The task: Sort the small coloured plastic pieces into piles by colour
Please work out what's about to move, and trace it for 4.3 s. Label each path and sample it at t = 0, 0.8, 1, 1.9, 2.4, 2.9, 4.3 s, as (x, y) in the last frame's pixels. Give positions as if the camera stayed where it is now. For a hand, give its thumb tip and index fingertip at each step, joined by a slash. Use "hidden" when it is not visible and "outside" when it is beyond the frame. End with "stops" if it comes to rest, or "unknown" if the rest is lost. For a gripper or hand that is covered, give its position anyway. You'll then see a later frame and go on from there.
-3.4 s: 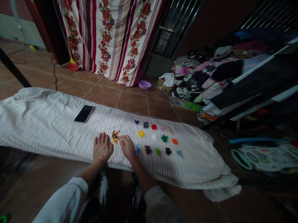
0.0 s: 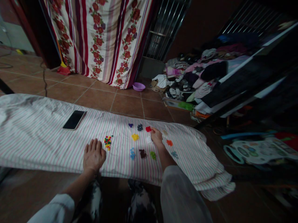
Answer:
small dark green plastic piece: (112, 136) (112, 136) (112, 136) (112, 137) (114, 139) (141, 139) hidden
right hand: (153, 131)/(150, 129) (135, 132)/(132, 129) (123, 136)/(119, 133) (114, 138)/(111, 138) (115, 142)/(113, 140) (143, 141)/(140, 138) unknown

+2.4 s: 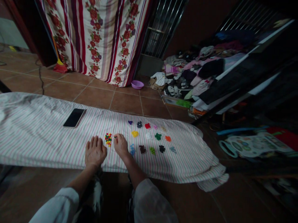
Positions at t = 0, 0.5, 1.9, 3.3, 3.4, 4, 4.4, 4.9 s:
small dark green plastic piece: (115, 136) (141, 135) hidden hidden hidden hidden hidden hidden
left hand: (103, 146)/(101, 139) (103, 147)/(102, 140) (103, 146)/(101, 139) (106, 157)/(104, 147) (106, 159)/(105, 148) (107, 164)/(109, 152) (110, 162)/(111, 149) (111, 162)/(111, 149)
right hand: (116, 138)/(113, 137) (143, 138)/(140, 135) unknown

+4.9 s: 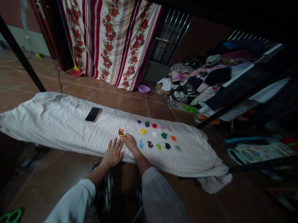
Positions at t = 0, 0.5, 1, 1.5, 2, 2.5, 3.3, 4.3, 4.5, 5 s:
small orange plastic piece: (122, 138) (123, 138) (126, 139) (127, 141) (154, 141) (178, 140) (176, 140) hidden hidden hidden

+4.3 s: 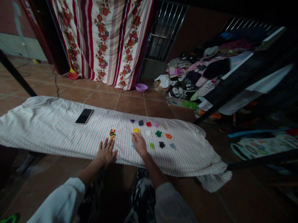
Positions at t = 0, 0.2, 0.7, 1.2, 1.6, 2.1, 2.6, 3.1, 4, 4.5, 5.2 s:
small yellow plastic piece: hidden (114, 137) (116, 138) (122, 137) (133, 131) (139, 130) hidden hidden hidden hidden hidden
right hand: (133, 137)/(130, 135) (117, 141)/(115, 138) (115, 140)/(115, 139) (121, 139)/(121, 138) (134, 133)/(133, 132) (140, 131)/(138, 130) (130, 133)/(128, 129) (122, 138)/(119, 131) (124, 137)/(121, 130) stops

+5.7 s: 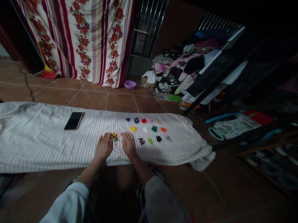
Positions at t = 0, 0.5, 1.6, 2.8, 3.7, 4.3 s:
left hand: (111, 141)/(112, 134) (110, 142)/(112, 136) (115, 147)/(112, 134) (129, 145)/(131, 140) stops
right hand: (124, 139)/(120, 134) (128, 142)/(124, 140) (133, 148)/(132, 141) (133, 145)/(129, 141) (133, 144)/(130, 142) (145, 140)/(143, 138)

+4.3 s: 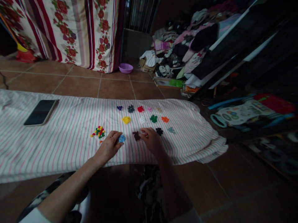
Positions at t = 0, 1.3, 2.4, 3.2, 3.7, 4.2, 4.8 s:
right hand: (141, 134)/(139, 131) (134, 142)/(131, 134) (143, 137)/(136, 131) (139, 145)/(138, 137) (136, 142)/(135, 133) (130, 139)/(132, 135) (129, 137)/(131, 133)

